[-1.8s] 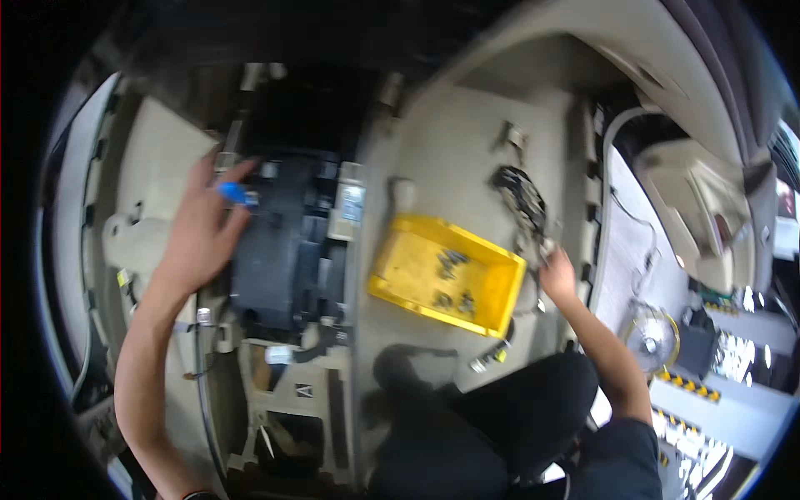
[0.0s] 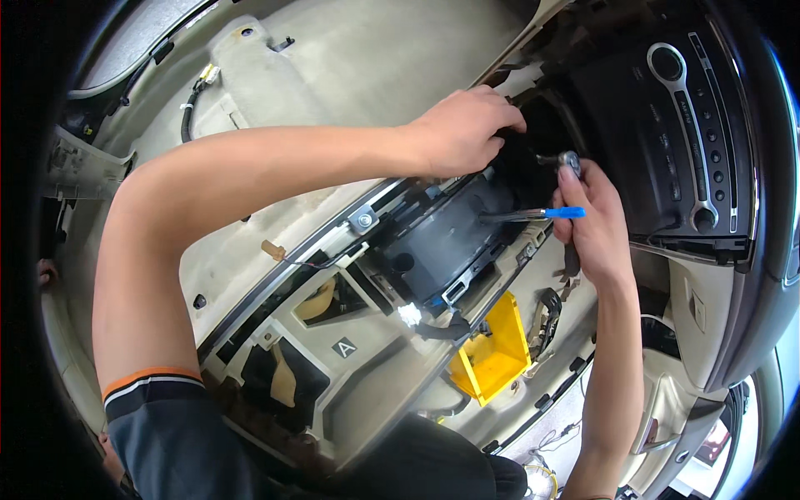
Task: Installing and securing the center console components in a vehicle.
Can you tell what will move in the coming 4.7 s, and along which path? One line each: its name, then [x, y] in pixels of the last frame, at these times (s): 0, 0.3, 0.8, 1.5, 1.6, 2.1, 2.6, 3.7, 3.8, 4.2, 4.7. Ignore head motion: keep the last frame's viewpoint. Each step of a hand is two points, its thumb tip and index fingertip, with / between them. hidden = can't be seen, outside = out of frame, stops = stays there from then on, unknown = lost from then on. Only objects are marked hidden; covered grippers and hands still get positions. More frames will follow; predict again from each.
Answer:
ratchet wrench with black grip: [570, 206] [552, 196] [552, 195] [551, 194] [550, 193] [553, 192] [550, 194] [547, 168] [546, 167] [552, 184] [552, 181]
left hand: [493, 143]/[511, 129] [490, 143]/[504, 134] [492, 146]/[508, 137] [513, 158]/[516, 147] [514, 161]/[517, 147] [511, 161]/[509, 145] [506, 166]/[507, 150] stops
right hand: [560, 170]/[552, 182] [538, 144]/[529, 167] [530, 149]/[523, 164] [520, 140]/[534, 156] [521, 146]/[534, 150] [515, 153]/[534, 142] [537, 193]/[545, 162] [540, 159]/[535, 144] [541, 165]/[537, 149] [537, 181]/[543, 167] [520, 155]/[547, 154]

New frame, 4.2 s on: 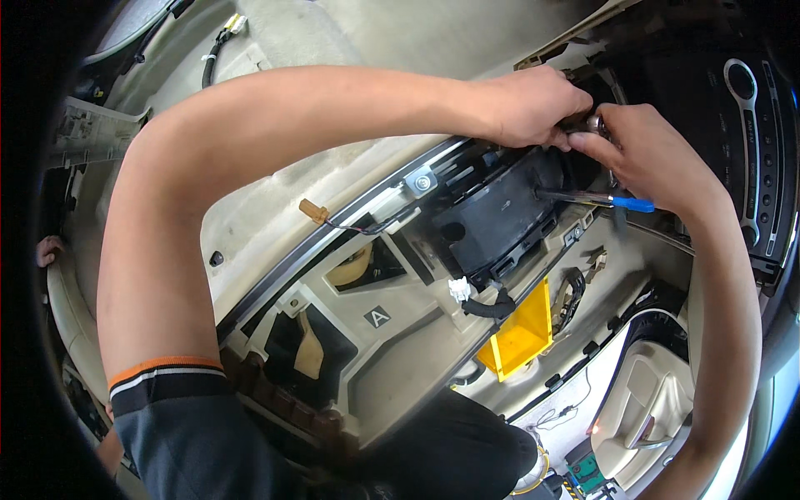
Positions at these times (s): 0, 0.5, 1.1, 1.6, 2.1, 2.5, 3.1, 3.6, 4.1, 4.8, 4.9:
left hand: [564, 145]/[567, 121] [565, 145]/[569, 119] [568, 146]/[577, 122] [568, 145]/[572, 123] [563, 140]/[569, 122] [568, 144]/[570, 122] [560, 142]/[565, 124] [560, 136]/[573, 113] [565, 141]/[574, 120] [572, 141]/[585, 115] [568, 143]/[579, 114]
right hand: [596, 163]/[602, 149] [587, 134]/[611, 138] [595, 126]/[611, 123] [595, 145]/[608, 141] [591, 137]/[613, 137] [589, 134]/[600, 122] [589, 134]/[601, 112] [587, 135]/[598, 115] [590, 137]/[599, 115] [593, 142]/[604, 128] [592, 142]/[603, 128]

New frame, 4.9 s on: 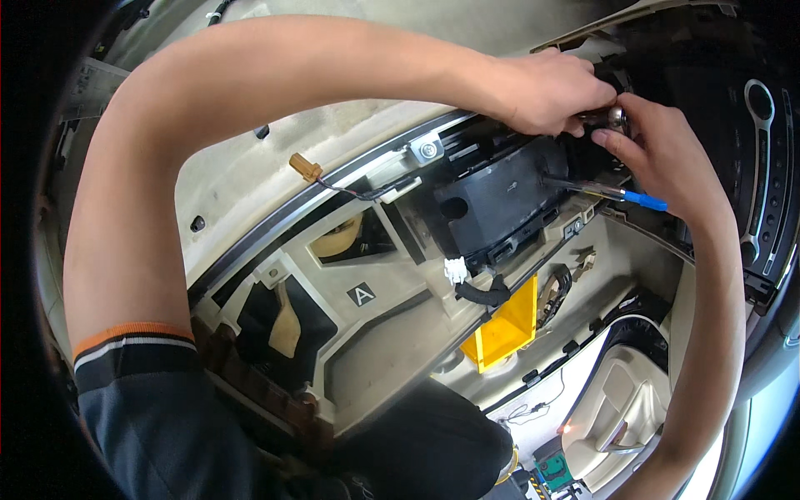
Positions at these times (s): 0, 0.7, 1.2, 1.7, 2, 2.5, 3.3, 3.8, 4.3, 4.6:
ratchet wrench with black grip: [624, 152] [620, 144] [618, 139] [619, 134] [621, 133] [608, 129] [647, 165] [666, 377] [581, 424] [525, 378]
left hand: [575, 135]/[588, 108] [578, 131]/[585, 103] [583, 123]/[594, 98] [579, 127]/[595, 92] [560, 116]/[574, 101] [552, 107]/[549, 103] [540, 113]/[534, 101] [644, 278]/[680, 269] [491, 311]/[505, 303] [472, 307]/[494, 295]
right hand: [601, 135]/[613, 124] [598, 112]/[615, 117] [600, 105]/[619, 117] [591, 95]/[601, 112] [588, 103]/[605, 107] [589, 115]/[601, 114] [622, 133]/[624, 122] [564, 329]/[564, 327] [524, 367]/[525, 356] [468, 348]/[471, 344]

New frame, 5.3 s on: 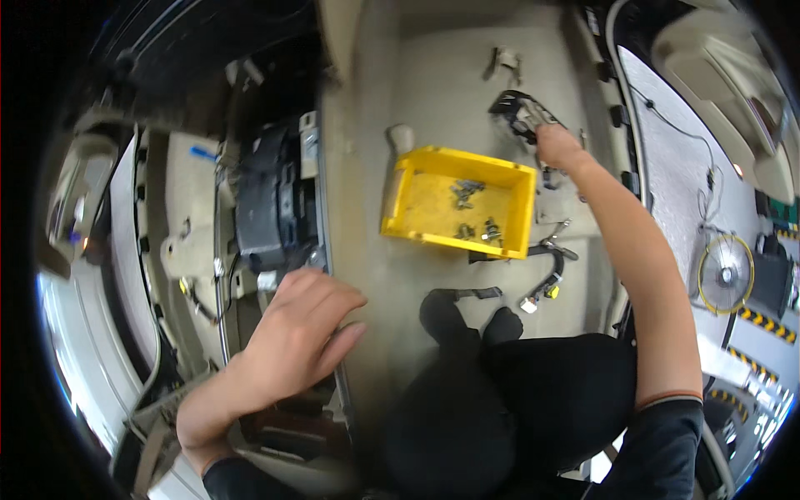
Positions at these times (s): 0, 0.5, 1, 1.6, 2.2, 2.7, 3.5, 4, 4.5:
black metal bracket marked A1: [530, 122] [528, 102] [237, 194] [229, 190] [227, 342] [226, 369] [211, 198] [255, 198] [257, 189]
white connector with black cable: [268, 280] [268, 280] [268, 280] [268, 280] [268, 280] [268, 280] [268, 280] [318, 307] [316, 302]
left hand: [355, 334]/[359, 304] [276, 267]/[278, 251] [200, 206]/[212, 172] [173, 175]/[193, 147] [198, 290]/[235, 253] [259, 333]/[287, 277] [168, 180]/[177, 169] [192, 189]/[205, 175] [208, 178]/[218, 164]
right hand: [541, 148]/[543, 145] [516, 130]/[530, 123] [236, 239]/[261, 228] [208, 142]/[224, 121] [232, 162]/[250, 201] [296, 364]/[334, 321] [221, 246]/[231, 242] [312, 322]/[314, 290] [308, 315]/[324, 295]

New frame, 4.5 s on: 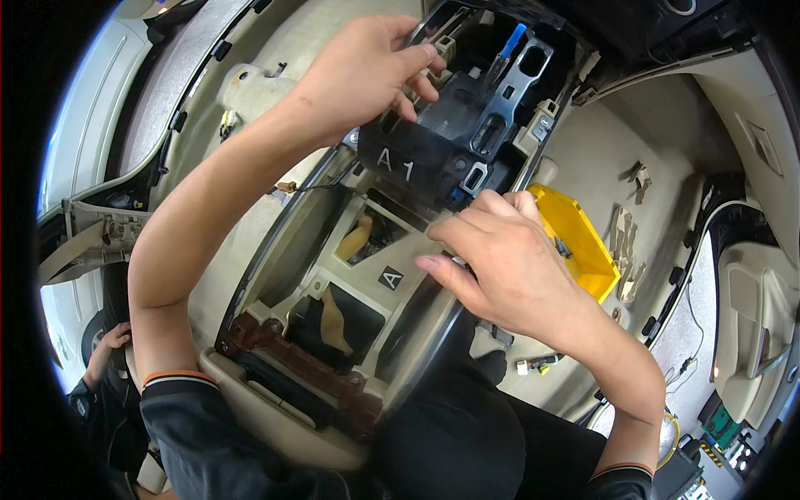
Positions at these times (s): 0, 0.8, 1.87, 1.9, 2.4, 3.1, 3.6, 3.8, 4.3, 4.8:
black metal bracket marked A1: [456, 106] [445, 143] [463, 141] [465, 139] [433, 135] [440, 116] [445, 121] [457, 124] [467, 136] [481, 140]
white connector with black cable: [458, 261] hidden [420, 206] stops
left hand: [438, 50]/[444, 49] [426, 90]/[418, 73] [415, 137]/[427, 104] [414, 139]/[428, 104] [370, 136]/[387, 97] [351, 114]/[363, 79] [360, 118]/[373, 87] [382, 124]/[398, 91] [414, 135]/[429, 99] [443, 192]/[444, 116]
right hand: [427, 265]/[455, 257] [426, 267]/[450, 258] [529, 180]/[533, 138] [533, 176]/[539, 133] [518, 155]/[517, 117] [511, 135]/[513, 124] [512, 141]/[513, 142] [509, 139]/[515, 134] [524, 148]/[527, 133] [519, 185]/[527, 127]

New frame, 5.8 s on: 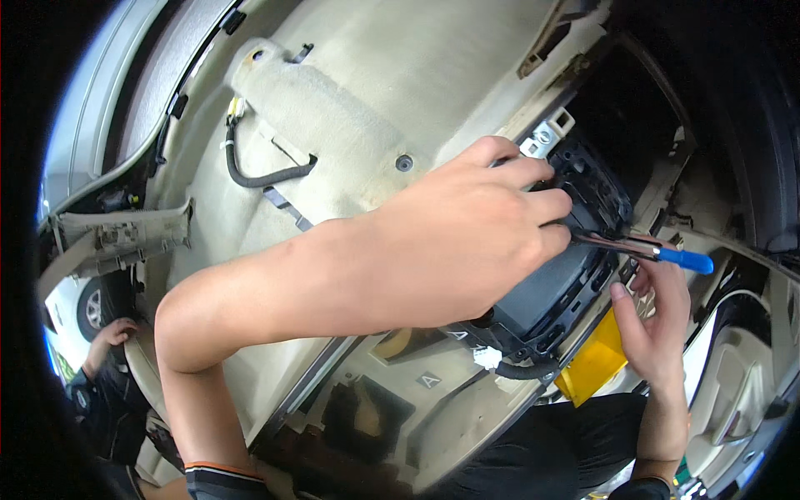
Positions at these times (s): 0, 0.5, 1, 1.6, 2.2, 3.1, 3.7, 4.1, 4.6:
black metal bracket marked A1: [556, 256] [563, 268] [536, 250] [548, 252] [553, 252] [522, 273] stops
black curved shifter slide cover: [546, 285] [546, 285] [544, 263] [569, 261] [551, 263] [547, 266] [556, 257] [548, 272] [541, 265]
left hand: [520, 252]/[535, 236] [522, 266]/[531, 249] [429, 356]/[459, 313] [431, 357]/[449, 338] [445, 342]/[470, 311] [484, 256]/[494, 230] unknown
right hand: [615, 295]/[624, 259] [536, 370]/[534, 320] [528, 348]/[499, 323] [547, 343]/[523, 319] [560, 313]/[548, 292] [566, 289]/[582, 253] [562, 298]/[593, 240] [570, 297]/[591, 254] [550, 300]/[564, 275]

